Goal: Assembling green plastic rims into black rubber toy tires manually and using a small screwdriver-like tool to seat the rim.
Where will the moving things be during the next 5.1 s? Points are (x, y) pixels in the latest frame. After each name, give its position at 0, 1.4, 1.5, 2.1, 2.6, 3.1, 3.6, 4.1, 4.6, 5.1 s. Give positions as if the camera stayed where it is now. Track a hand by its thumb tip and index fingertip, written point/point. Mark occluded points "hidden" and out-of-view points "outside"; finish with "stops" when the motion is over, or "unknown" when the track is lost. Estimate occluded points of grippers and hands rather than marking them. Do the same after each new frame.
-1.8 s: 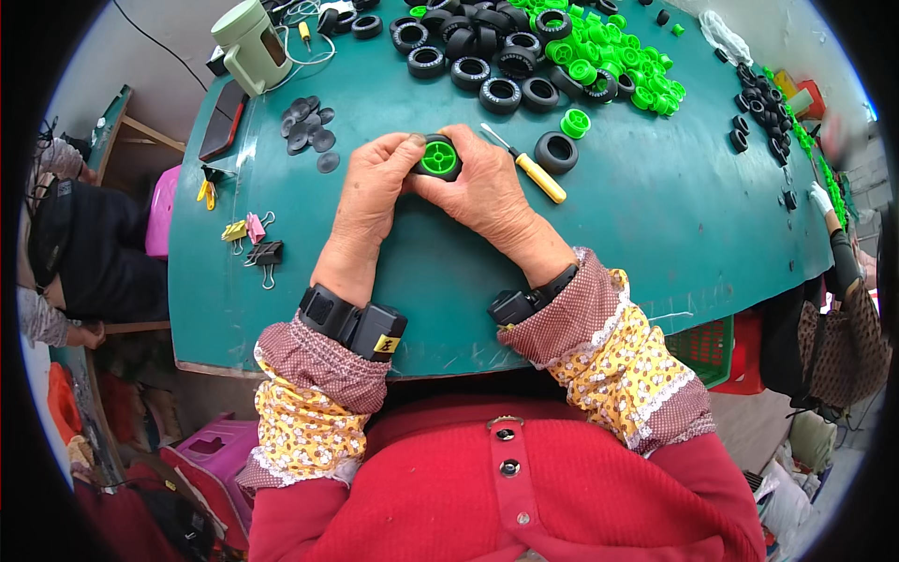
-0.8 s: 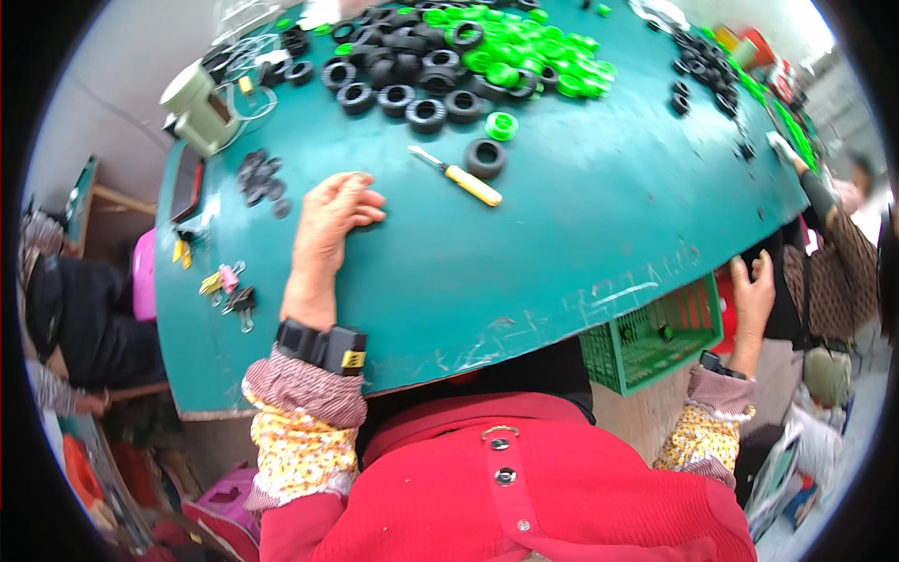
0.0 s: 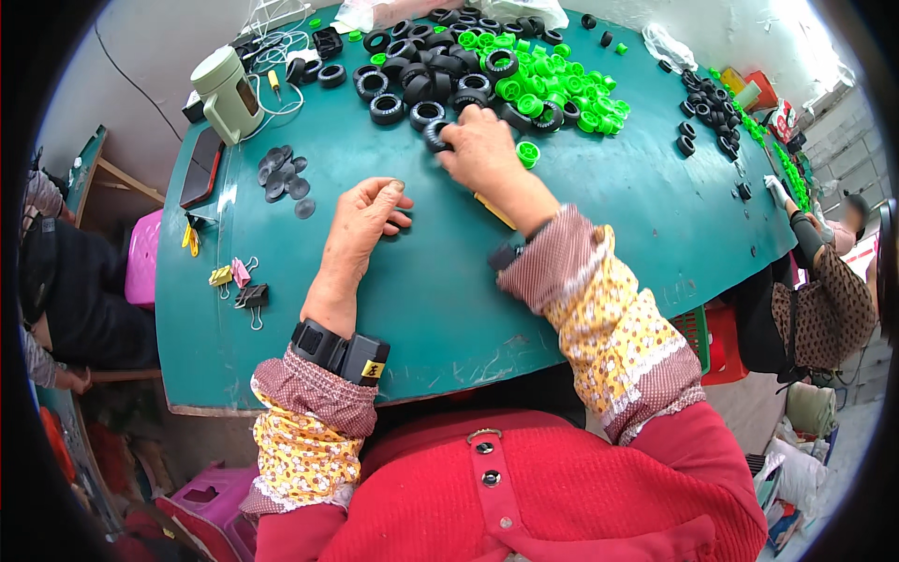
black rubber toy tire: (438, 135) (394, 187) (375, 183) (377, 185) (374, 189) (418, 199) (419, 204) (424, 204) (427, 206) (430, 195)
green plastic rim: (527, 153) (527, 153) (527, 153) (527, 153) (527, 153) (527, 153) (532, 148) (451, 189) (441, 190) (440, 200)
black rubber toy tire: (508, 181) (508, 181) (508, 181) (504, 157) (480, 155) (485, 166) stops
yellow-handled screwdriver: (490, 208) (490, 208) (490, 208) (493, 164) (471, 185) stops
left hand: (398, 183)/(404, 189) (401, 190)/(389, 163) (386, 186)/(377, 166) (355, 174)/(383, 167) (352, 166)/(384, 173) (394, 182)/(413, 182) (398, 185)/(415, 187) (405, 181)/(431, 185) (405, 181)/(435, 187) (445, 202)/(441, 179)
right hand: (446, 156)/(451, 142) (409, 217)/(420, 178) (417, 230)/(418, 200) (500, 171)/(501, 143) (481, 176)/(478, 144) (482, 181)/(493, 137) (526, 159)/(530, 139) (467, 175)/(446, 177) (447, 200)/(452, 180) (454, 194)/(439, 175)

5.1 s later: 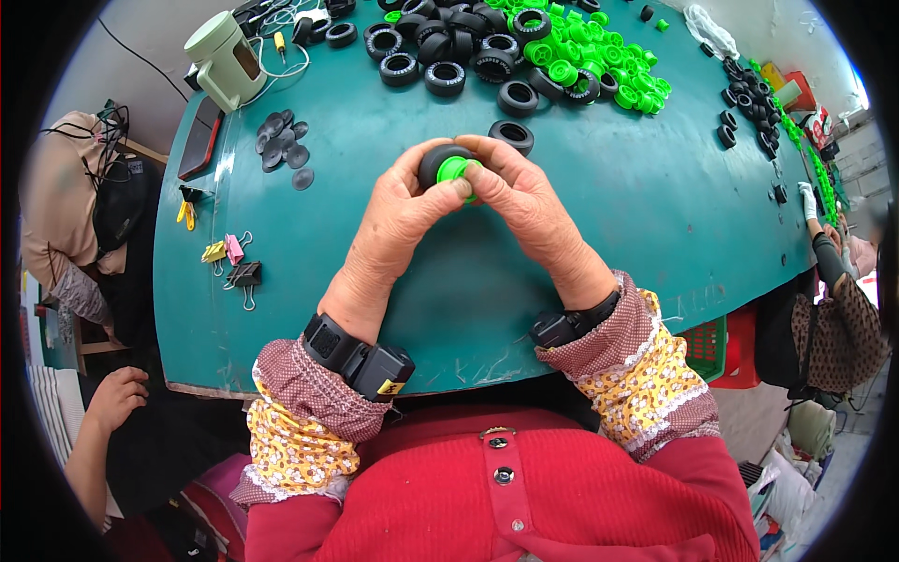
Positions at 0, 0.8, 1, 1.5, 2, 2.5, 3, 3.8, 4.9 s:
black rubber toy tire: (444, 167) (469, 161) (465, 163) (467, 171) (449, 156) (437, 168) (394, 175) (353, 220) (348, 226)
green plastic rim: (455, 174) (476, 165) (472, 164) (470, 171) (454, 162) (441, 171) (398, 176) (357, 224) (354, 231)
left hand: (461, 178)/(460, 148) (483, 173)/(468, 134) (476, 172)/(460, 135) (466, 173)/(463, 143) (462, 154)/(454, 131) (454, 163)/(445, 147) (399, 169)/(380, 160) (363, 217)/(343, 210) (362, 221)/(338, 218)
right hand: (471, 168)/(457, 144) (494, 162)/(473, 145) (484, 161)/(465, 146) (471, 169)/(458, 154) (477, 147)/(453, 137) (455, 174)/(444, 152) (485, 2)/outside unknown

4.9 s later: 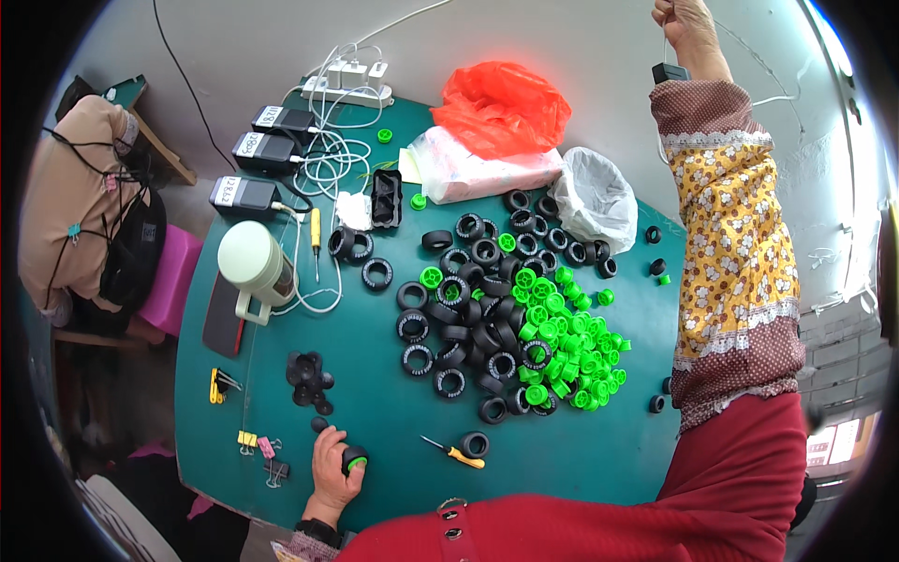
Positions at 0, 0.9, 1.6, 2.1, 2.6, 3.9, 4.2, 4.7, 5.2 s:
black rubber toy tire: (354, 459) (351, 443) (420, 473) (419, 449) (419, 447) (415, 461) (417, 458) (416, 457) (428, 443)
green plastic rim: (357, 464) (354, 446) (421, 475) (418, 453) (417, 449) (416, 463) (418, 461) (421, 460) (431, 445)
left hand: (364, 461)/(346, 449) (361, 445)/(347, 433) (418, 483)/(426, 464) (417, 451)/(418, 436) (412, 447)/(416, 437) (427, 475)/(428, 453) (432, 471)/(430, 451) (428, 467)/(427, 452) (435, 460)/(431, 447)
right hand: outside (555, 434)/(555, 413) (433, 477)/(430, 459) (423, 453)/(421, 436) (419, 447)/(419, 434) (428, 464)/(414, 450) (430, 457)/(418, 448) (434, 451)/(421, 451) (443, 444)/(432, 433)

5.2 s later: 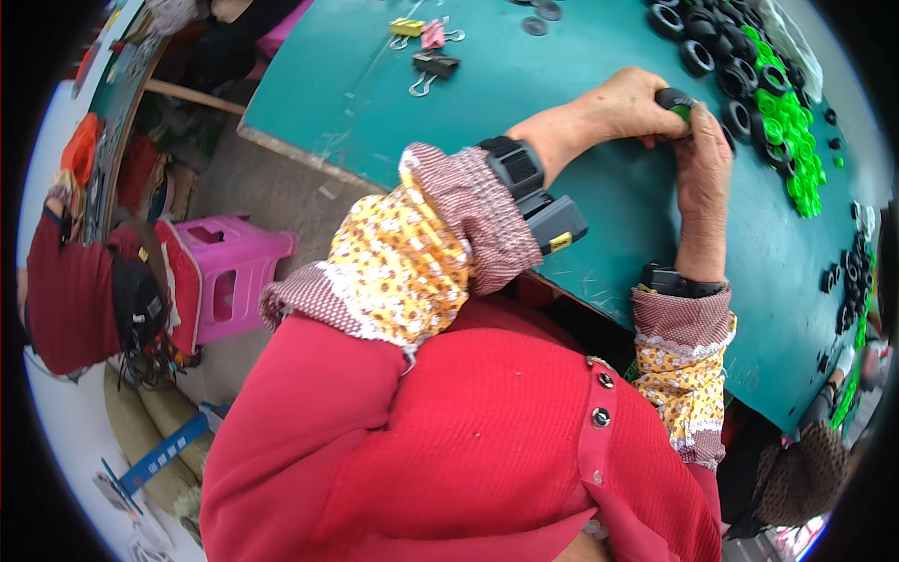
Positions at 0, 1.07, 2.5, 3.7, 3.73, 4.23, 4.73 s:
black rubber toy tire: (677, 107) (668, 105) (645, 75) (664, 122) (662, 117) (634, 55) (814, 219)
green plastic rim: (680, 112) (669, 111) (649, 82) (664, 119) (662, 113) (638, 58) (813, 220)
left hand: (686, 129)/(675, 122) (686, 132)/(676, 129) (655, 90)/(637, 77) (648, 140)/(634, 123) (648, 141)/(634, 127) (653, 71)/(645, 67) (828, 256)/(812, 264)
right hand: (699, 108)/(681, 100) (694, 106)/(671, 96) (500, 232)/(540, 225) (658, 116)/(593, 92) (661, 117)/(588, 91) (695, 127)/(664, 98) (561, 210)/(539, 193)

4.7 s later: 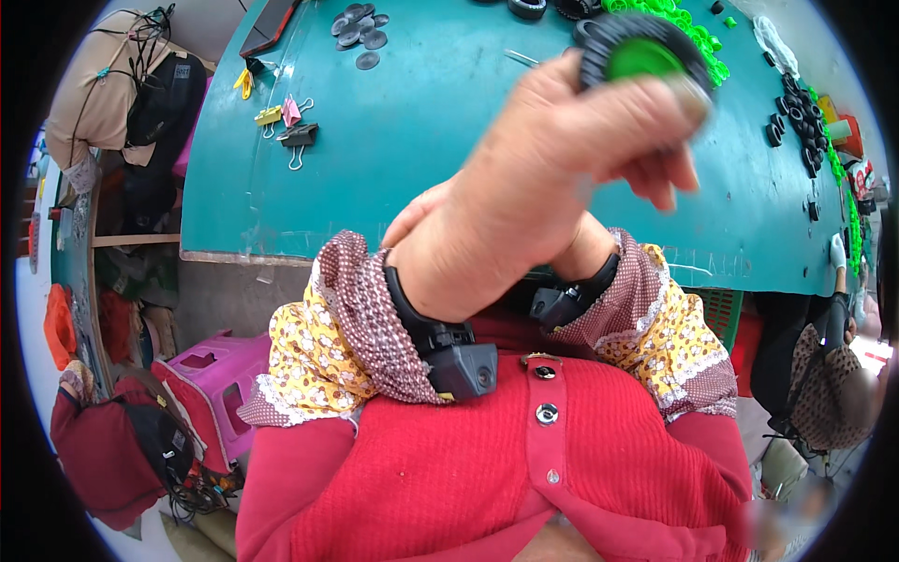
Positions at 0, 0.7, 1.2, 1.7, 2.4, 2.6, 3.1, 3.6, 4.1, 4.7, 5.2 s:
black rubber toy tire: (643, 63) (656, 110) (713, 202) (705, 156) (315, 24) (260, 29) (272, 27) (526, 48) (484, 43) (507, 70) (500, 66)
green plastic rim: (643, 65) (657, 107) (718, 207) (717, 171) (293, 22) (242, 28) (389, 17) (526, 45) (486, 46) (508, 73) (501, 67)
left hand: (682, 87)/(682, 111) (703, 131)/(691, 149) (747, 248)/(735, 240) (748, 214)/(734, 170) outside (252, 18)/(284, 3) (250, 23)/(280, 8) (541, 43)/(544, 54) (504, 43)/(496, 38) (515, 80)/(510, 65) (517, 64)/(513, 66)
right hand: (429, 215)/(408, 209) (419, 216)/(397, 213) (411, 218)/(389, 215) (413, 200)/(390, 197) (427, 269)/(406, 244) (388, 285)/(389, 275) (404, 298)/(413, 282) outside/(653, 2) (503, 41)/(501, 36) (521, 62)/(515, 58) (530, 50)/(509, 56)

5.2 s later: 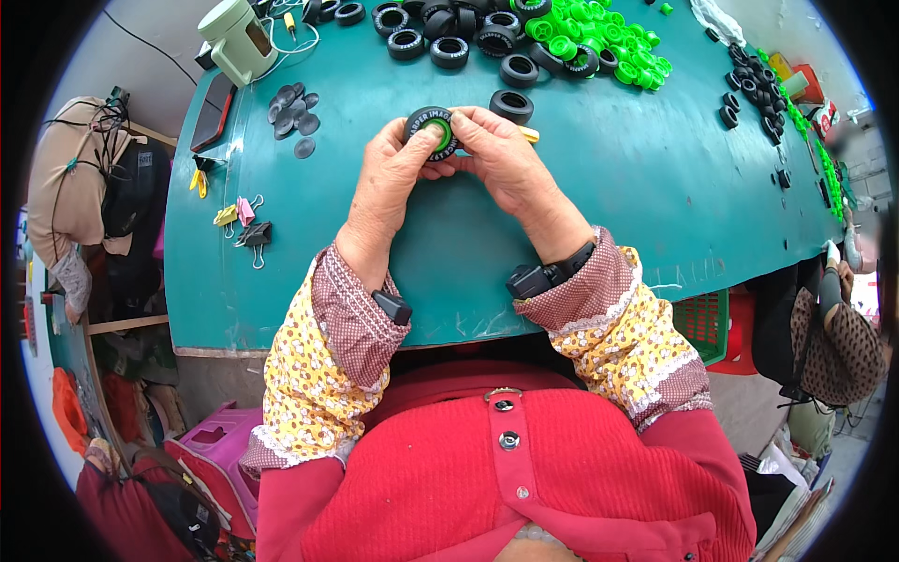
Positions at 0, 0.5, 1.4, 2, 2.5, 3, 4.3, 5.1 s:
black rubber toy tire: (433, 133) (440, 139) (438, 134) (433, 130) (441, 139) (446, 146) (446, 145) (460, 150)
green plastic rim: (434, 135) (443, 140) (444, 137) (434, 133) (442, 140) (450, 148) (451, 148) (467, 154)
left hand: (447, 131)/(446, 130) (454, 146)/(454, 149) (457, 144)/(459, 144) (454, 137)/(452, 133) (460, 144)/(468, 147) (464, 155)/(471, 157) (470, 158)/(473, 165) (480, 163)/(479, 171)
right hand: (457, 112)/(441, 120) (454, 113)/(436, 128) (463, 108)/(443, 124) (464, 114)/(447, 125) (457, 116)/(437, 128) (462, 117)/(447, 132) stops

